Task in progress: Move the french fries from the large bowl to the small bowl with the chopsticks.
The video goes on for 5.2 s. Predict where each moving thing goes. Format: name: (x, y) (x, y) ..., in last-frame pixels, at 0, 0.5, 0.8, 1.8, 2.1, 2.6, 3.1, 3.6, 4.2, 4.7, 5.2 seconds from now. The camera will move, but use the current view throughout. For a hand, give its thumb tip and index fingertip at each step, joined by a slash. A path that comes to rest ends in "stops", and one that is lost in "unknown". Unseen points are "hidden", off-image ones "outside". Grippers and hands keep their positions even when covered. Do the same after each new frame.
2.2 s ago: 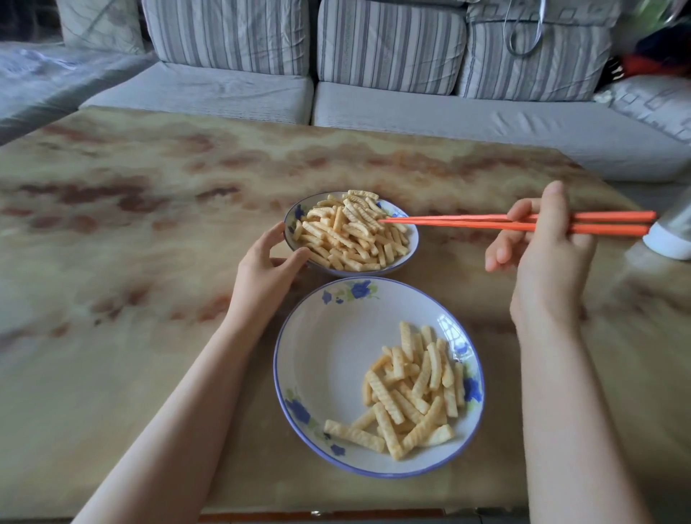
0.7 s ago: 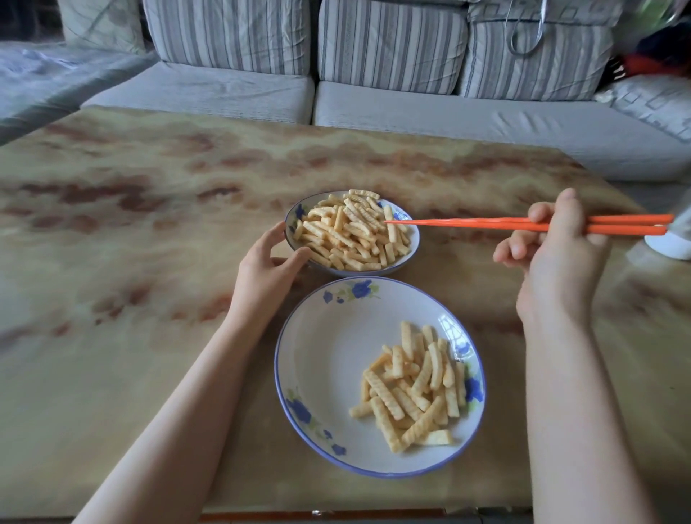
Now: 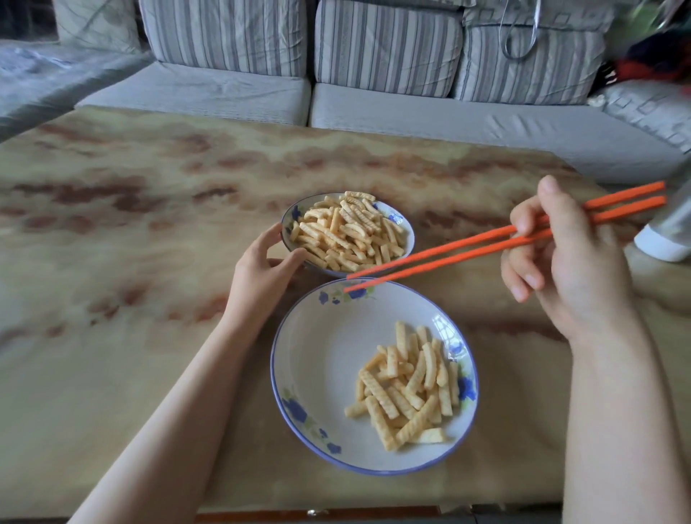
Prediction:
pair of orange chopsticks: (505, 239) (543, 255) (556, 264) (523, 245) (516, 234) (521, 231) (529, 277) (513, 261) (492, 237) (491, 273) (490, 288)
french fry: (402, 339) (402, 339) (402, 339) (366, 274) (389, 240) (386, 233) (385, 230) (385, 230) hidden hidden hidden
french fry: (392, 361) (392, 361) (392, 361) (392, 361) (392, 361) (392, 361) (392, 361) (372, 318) (383, 238) hidden hidden
right hand: (543, 182)/(528, 227) (568, 191)/(566, 243) (579, 196)/(575, 253) (561, 194)/(544, 236) (556, 200)/(522, 234) (559, 194)/(522, 232) (563, 210)/(556, 255) (555, 200)/(549, 240) (526, 206)/(490, 238) (522, 203)/(515, 256) (514, 211)/(511, 267)

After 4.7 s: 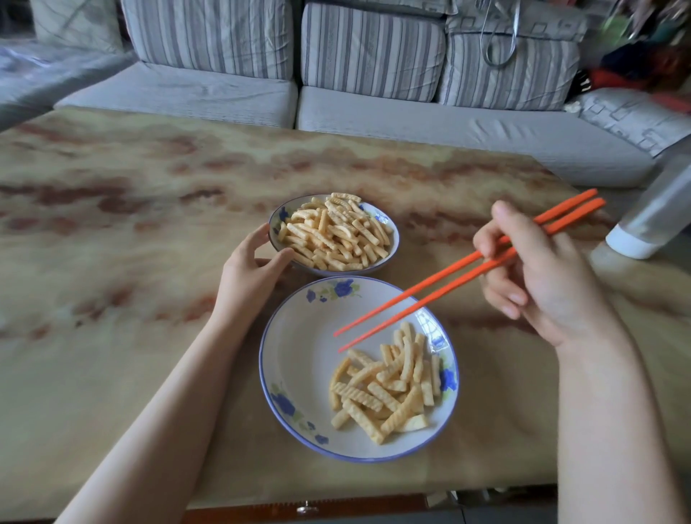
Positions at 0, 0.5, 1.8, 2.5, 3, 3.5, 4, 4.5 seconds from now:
pair of orange chopsticks: (469, 269) (467, 283) (461, 227) (492, 270) (503, 250) (473, 233) (520, 239) (517, 266)
french fry: (337, 379) (337, 379) (363, 215) hidden hidden hidden hidden hidden
french fry: (362, 358) (362, 358) (362, 358) (362, 358) (353, 307) (364, 239) stops
right hand: (497, 204)/(490, 252) (489, 211)/(487, 263) (493, 206)/(459, 225) (512, 204)/(508, 259) (539, 189)/(531, 233) (509, 201)/(474, 233) (550, 182)/(536, 230) (528, 196)/(529, 259)

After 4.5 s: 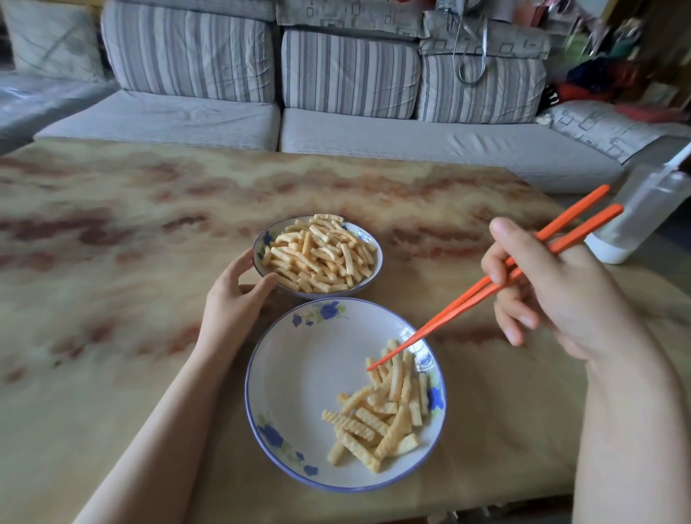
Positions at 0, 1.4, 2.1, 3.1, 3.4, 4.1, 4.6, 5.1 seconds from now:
pair of orange chopsticks: (491, 284) (437, 241) (467, 286) (440, 234) (442, 235) (492, 277) (471, 256) (438, 236)
french fry: (374, 373) (329, 246) hidden hidden hidden hidden hidden hidden
french fry: hidden (368, 368) (360, 370) (337, 235) (338, 236) (337, 236) (337, 236) hidden
french fry: hidden (378, 369) (378, 369) (378, 369) (378, 369) (378, 369) (337, 321) (327, 248)
right hand: (497, 218)/(502, 277) (468, 207)/(439, 242) (482, 223)/(481, 274) (474, 209)/(446, 234) (471, 206)/(442, 236) (497, 211)/(506, 270) (496, 197)/(489, 242) (471, 201)/(447, 234)

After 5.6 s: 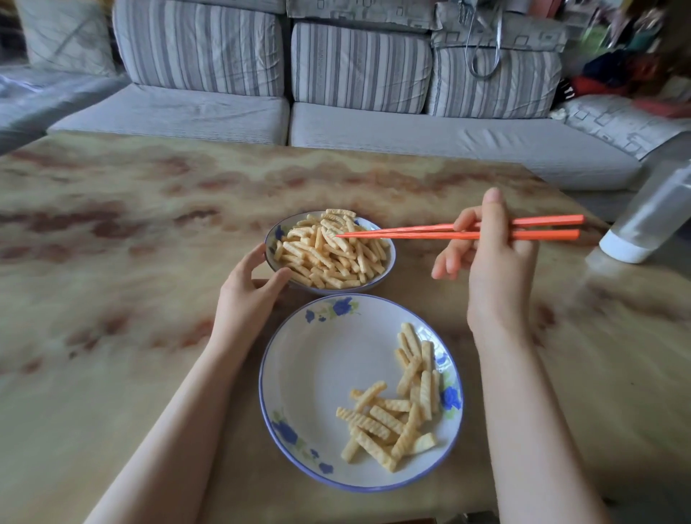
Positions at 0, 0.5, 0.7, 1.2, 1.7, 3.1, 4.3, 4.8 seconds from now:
pair of orange chopsticks: (460, 231) (530, 244) (552, 249) (511, 270) (490, 240) (516, 259) (518, 247) (526, 275)
french fry: (410, 339) (410, 339) (410, 339) (390, 344) (362, 260) hidden hidden hidden
french fry: (425, 394) (425, 394) (425, 394) (425, 394) (425, 394) (378, 322) hidden hidden
french fry: hidden hidden hidden hidden (414, 357) (414, 357) (414, 357) (399, 358)
right hand: (491, 192)/(461, 233) (538, 185)/(527, 250) (554, 183)/(543, 255) (516, 212)/(514, 269) (526, 199)/(504, 237) (539, 198)/(533, 249) (533, 189)/(525, 242) (527, 211)/(529, 270)

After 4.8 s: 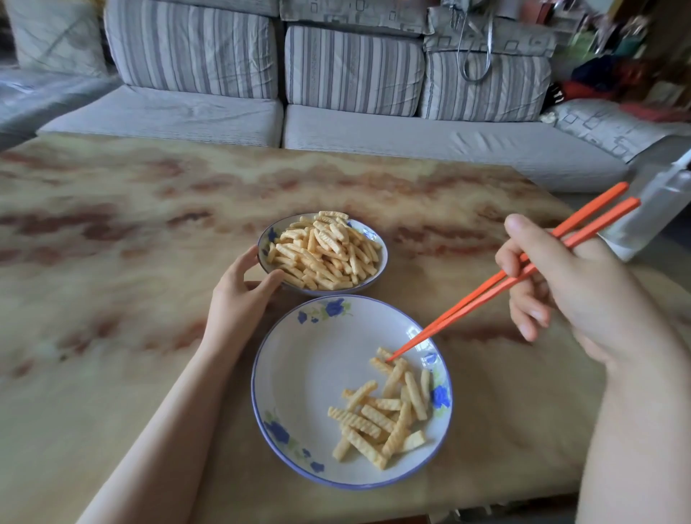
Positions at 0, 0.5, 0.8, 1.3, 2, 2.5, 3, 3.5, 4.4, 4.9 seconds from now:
pair of orange chopsticks: (512, 276) (501, 229) (445, 237) (450, 236) (468, 306) (463, 262) (395, 246) (425, 251) (437, 264) (402, 245)
french fry: (390, 358) (354, 241) (334, 257) (331, 259) hidden hidden hidden hidden hidden hidden
crinkle-cut french fry: (354, 421) (354, 421) (354, 421) (354, 421) (354, 421) (336, 329) (298, 271) (301, 277) hidden hidden
french fry: (364, 446) (364, 446) (364, 446) (364, 446) (364, 446) (364, 446) (364, 446) (364, 446) (305, 337) (296, 271)
right hand: (513, 214)/(515, 271) (543, 190)/(523, 222) (471, 195)/(446, 238) (473, 196)/(450, 239) (478, 233)/(489, 291) (492, 197)/(492, 247) (417, 205)/(395, 247) (446, 194)/(440, 247) (462, 197)/(460, 251) (422, 204)/(400, 246)

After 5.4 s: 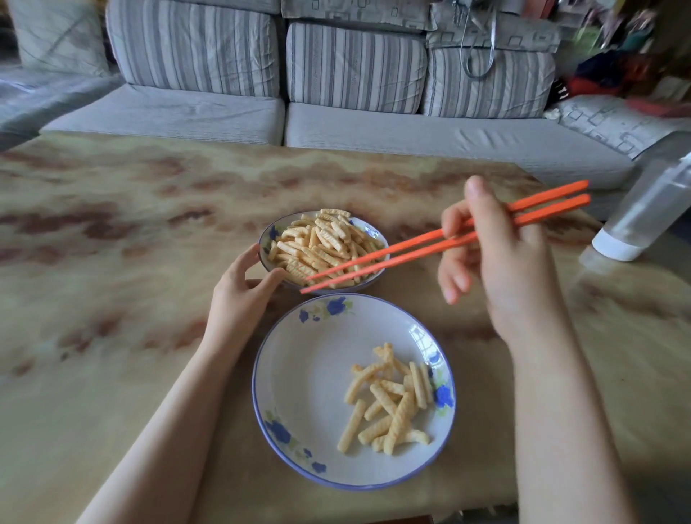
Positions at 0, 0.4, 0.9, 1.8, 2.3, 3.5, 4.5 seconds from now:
pair of orange chopsticks: (447, 239) (492, 283) (497, 253) (414, 238) (516, 263) (464, 229) (512, 260)
french fry: (361, 378) (361, 378) (350, 308) (320, 243) hidden hidden hidden
french fry: hidden hidden (370, 371) (370, 371) (370, 371) (324, 232) (323, 232)
right hand: (471, 182)/(453, 237) (510, 211)/(504, 271) (532, 191)/(528, 235) (434, 201)/(409, 241) (526, 199)/(526, 255) (507, 197)/(490, 226) (529, 199)/(520, 252)

